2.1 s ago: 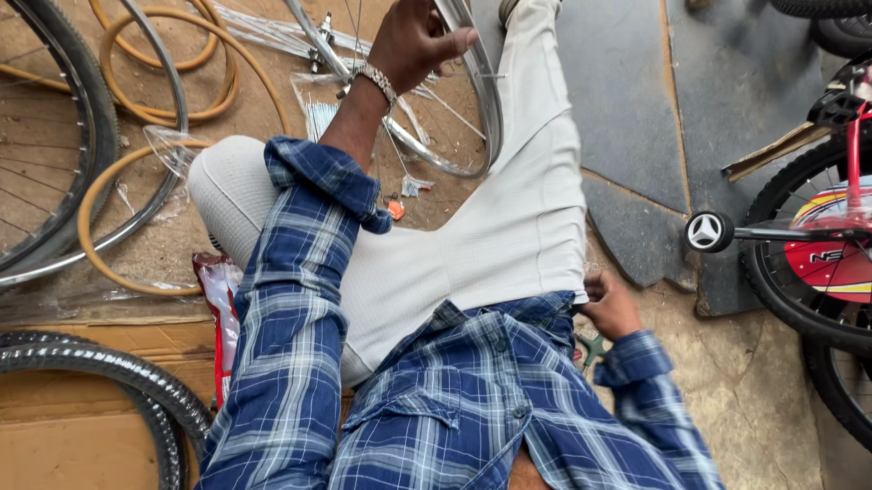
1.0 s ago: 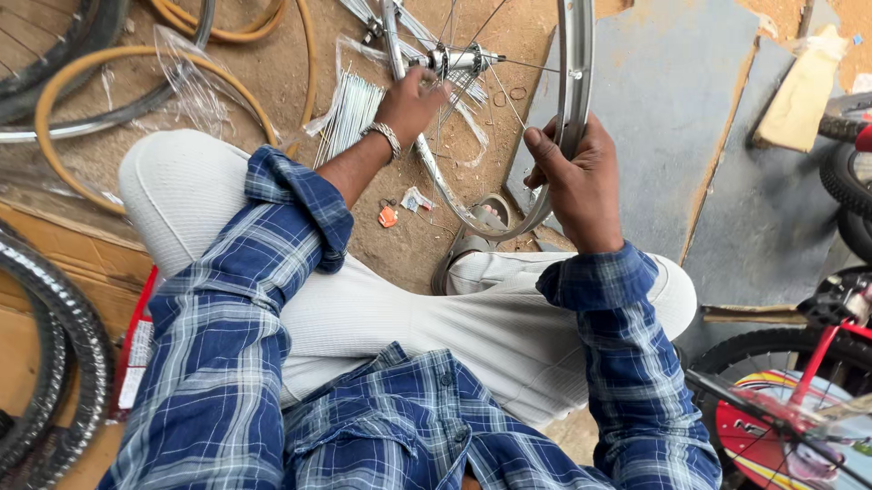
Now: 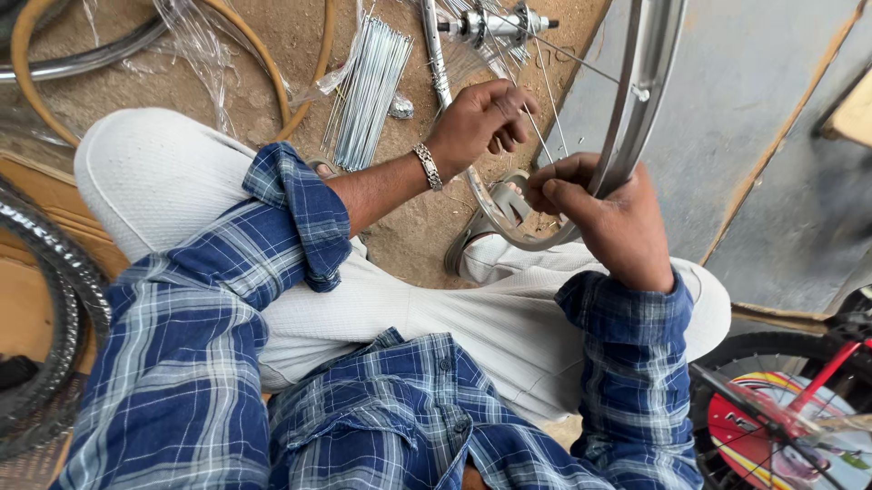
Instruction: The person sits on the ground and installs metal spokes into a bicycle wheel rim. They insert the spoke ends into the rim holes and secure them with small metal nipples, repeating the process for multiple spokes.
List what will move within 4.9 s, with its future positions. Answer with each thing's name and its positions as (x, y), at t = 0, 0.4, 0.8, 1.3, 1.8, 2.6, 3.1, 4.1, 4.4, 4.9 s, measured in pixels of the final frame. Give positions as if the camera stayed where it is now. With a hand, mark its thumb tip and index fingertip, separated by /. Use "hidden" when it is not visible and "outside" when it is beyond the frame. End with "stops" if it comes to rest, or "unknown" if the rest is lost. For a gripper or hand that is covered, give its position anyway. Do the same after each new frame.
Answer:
silver bicycle wheel rim with hub and spokes: (545, 75) (577, 95) (540, 50) (563, 35) (576, 43) (591, 34) (603, 37) (536, 107) (522, 111) (525, 108)
left hand: (518, 97)/(525, 115) (464, 83)/(473, 75) (450, 75)/(468, 60) (461, 73)/(466, 74) (463, 100)/(466, 101) (478, 121)/(479, 119) (479, 149)/(489, 124) (529, 107)/(502, 100) (521, 108)/(491, 100) (523, 116)/(489, 106)
right hand: (551, 190)/(536, 182) (540, 177)/(532, 166) (496, 190)/(493, 176) (514, 192)/(509, 175) (518, 176)/(519, 176) (527, 185)/(527, 181) (540, 186)/(540, 181) (609, 129)/(580, 147) (640, 109)/(590, 131) (638, 103)/(592, 117)

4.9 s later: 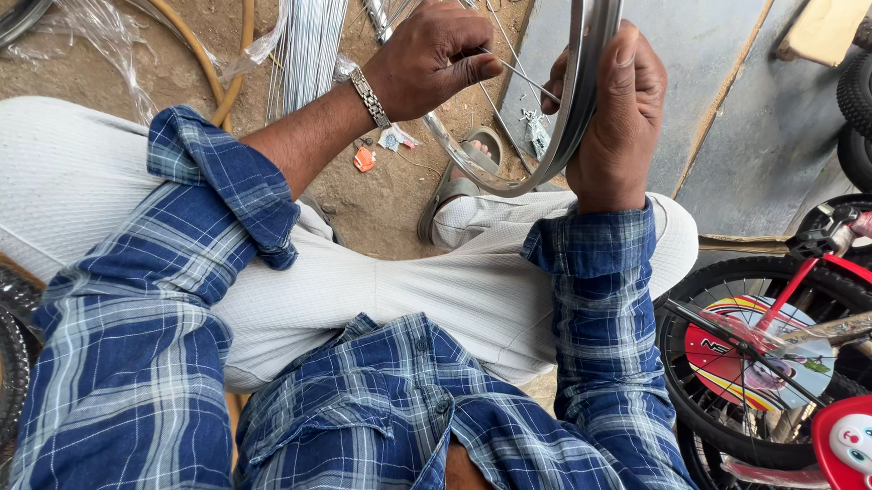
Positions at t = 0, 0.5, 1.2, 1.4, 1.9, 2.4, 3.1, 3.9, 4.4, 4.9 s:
silver bicycle wheel rim with hub and spokes: (504, 68) (507, 65) (511, 69) (514, 66) (509, 76) (514, 81) (519, 63) outside outside outside
left hand: (499, 77)/(459, 68) (502, 75)/(459, 68) (508, 83)/(469, 74) (512, 107)/(476, 75) (504, 106)/(474, 72) (507, 101)/(478, 71) (520, 94)/(491, 82) (494, 51)/(466, 68) (539, 19)/(496, 56) (536, 35)/(501, 65)
right hand: (627, 56)/(576, 74) (630, 57)/(574, 81) (625, 54)/(571, 79) (626, 57)/(571, 80) (627, 60)/(571, 70) (621, 63)/(564, 77) (625, 61)/(564, 85) (683, 99)/(676, 92) (501, 142)/(508, 140) (509, 151)/(515, 146)

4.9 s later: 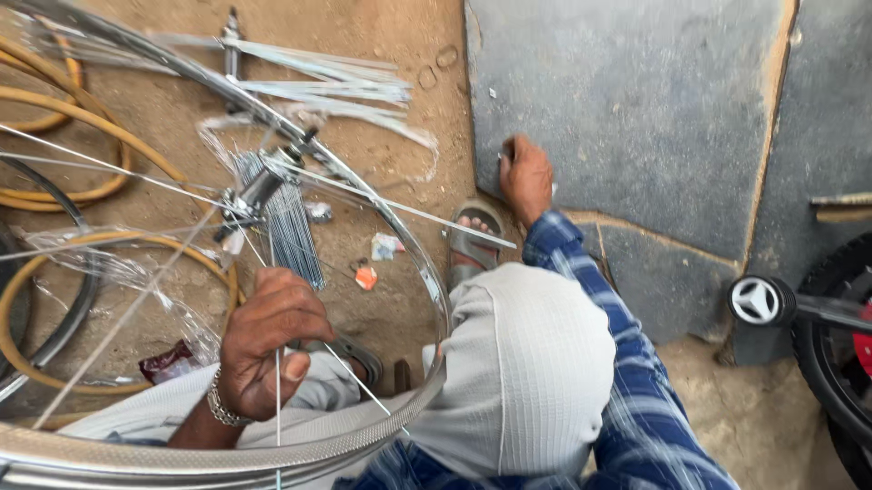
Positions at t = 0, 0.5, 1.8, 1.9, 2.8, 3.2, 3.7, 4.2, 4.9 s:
silver bicycle wheel rim with hub and spokes: (232, 231) (251, 187) (246, 161) (249, 158) (199, 230) (172, 248) (249, 275) (244, 300) (239, 278)
small metal spoke nipple: hidden hidden hidden hidden hidden hidden hidden (413, 414) (374, 421)
left hand: (306, 359)/(321, 337) (310, 345)/(325, 322) (316, 343)/(313, 325) (310, 350)/(306, 330) (304, 368)/(304, 362) (337, 320)/(336, 308) (352, 346)/(342, 287) (355, 362)/(357, 303) (366, 355)/(379, 295)
right hand: (504, 157)/(509, 147) (506, 121)/(514, 120) (437, 82)/(445, 75) (438, 84)/(446, 76) (527, 114)/(526, 114) (614, 166)/(602, 175) (670, 346)/(664, 320) (422, 426)/(422, 408) (389, 421)/(384, 428)

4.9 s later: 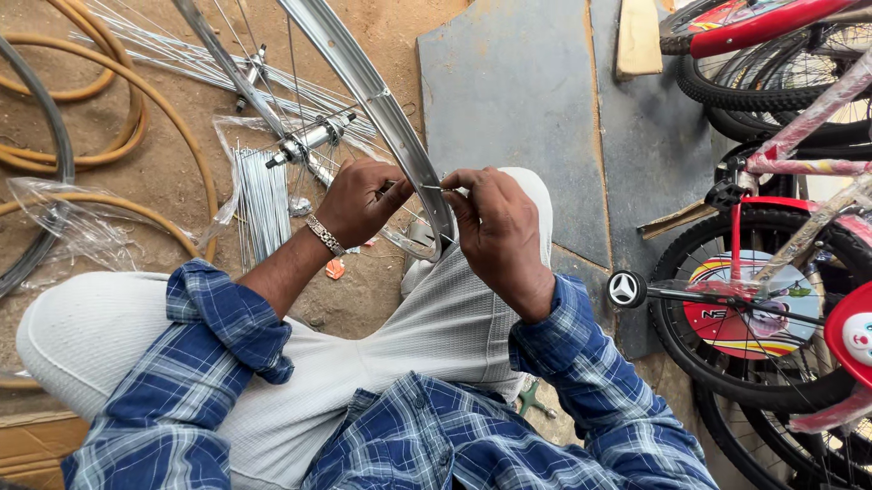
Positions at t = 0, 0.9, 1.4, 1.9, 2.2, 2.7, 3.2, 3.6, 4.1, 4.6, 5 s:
silver bicycle wheel rim with hub and spokes: (327, 116) (327, 108) (318, 92) (317, 90) (319, 85) (320, 84) (322, 84) (323, 83) (349, 136) (368, 162) (366, 166)
left hand: (414, 188)/(402, 200) (411, 189)/(394, 202) (413, 183)/(388, 197) (413, 186)/(388, 200) (414, 186)/(397, 196) (413, 185)/(385, 201) (414, 185)/(396, 197) (413, 184)/(395, 194) (425, 188)/(402, 203) (415, 193)/(390, 205) (381, 161)/(382, 183)
right hand: (450, 192)/(453, 181) (445, 196)/(459, 186) (449, 204)/(471, 176) (434, 206)/(465, 191) (432, 197)/(465, 201) (436, 206)/(464, 190) (439, 196)/(458, 190) (434, 193)/(457, 189) (466, 306)/(462, 296) (494, 263)/(489, 253) (503, 241)/(496, 236)

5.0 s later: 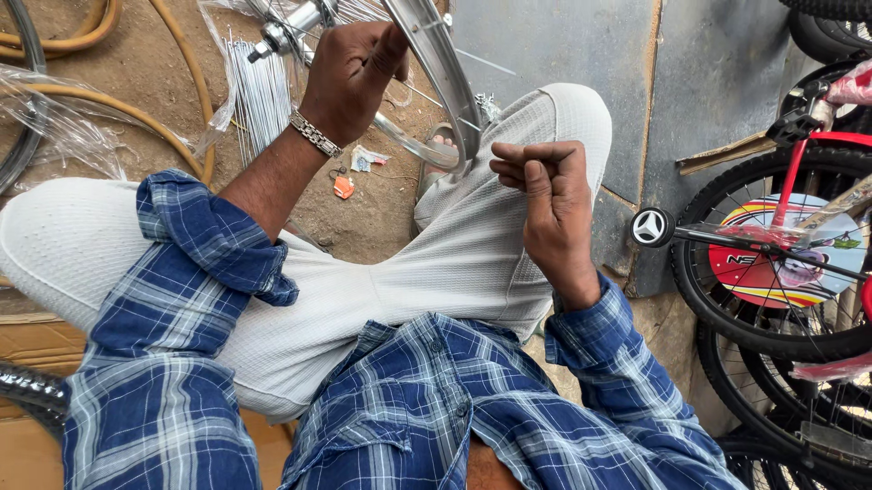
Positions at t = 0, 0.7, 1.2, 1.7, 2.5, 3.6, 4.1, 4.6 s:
silver bicycle wheel rim with hub and spokes: (375, 54) (343, 57) (341, 53) (339, 51) (338, 55) (324, 23) (312, 9) (317, 13)
left hand: (395, 44)/(393, 82) (369, 38)/(389, 82) (368, 42)/(387, 82) (370, 43)/(391, 83) (369, 45)/(391, 85) (384, 39)/(398, 90) (387, 44)/(399, 90) (389, 48)/(400, 92)
right hand: (533, 163)/(525, 157) (482, 131)/(488, 120) (474, 127)/(485, 127) (469, 122)/(487, 121) (464, 125)/(486, 126) (472, 121)/(491, 129) (475, 127)/(499, 140) (477, 135)/(504, 120)

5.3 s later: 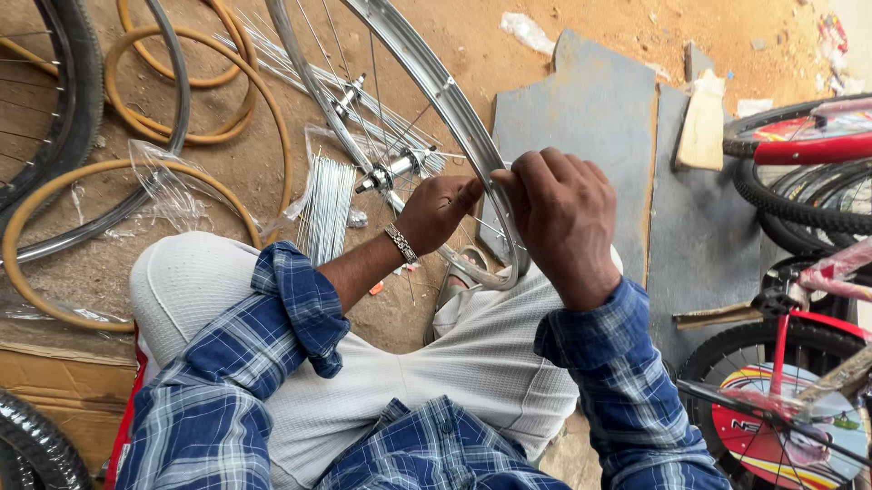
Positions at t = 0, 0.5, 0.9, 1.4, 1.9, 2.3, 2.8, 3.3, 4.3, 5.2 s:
silver bicycle wheel rim with hub and spokes: (402, 136) (401, 129) (433, 162) (437, 147) (458, 161) (441, 143) (453, 147) (460, 151) (447, 183) (369, 197)
left hand: (477, 186)/(464, 216) (458, 153)/(454, 183) (412, 184)/(383, 163) (435, 210)/(435, 231) (419, 197)/(438, 221) (399, 177)/(403, 168) (399, 182)/(401, 176) (406, 235)/(404, 229) (462, 252)/(457, 204) (467, 214)/(467, 213)
right hand: (493, 170)/(524, 182) (487, 247)/(499, 238) (486, 206)/(497, 199) (477, 250)/(480, 230) (467, 255)/(463, 252) (429, 289)/(430, 273) (436, 286)/(439, 271) (443, 280)/(447, 273) (440, 255)/(440, 253) (454, 279)/(436, 281)

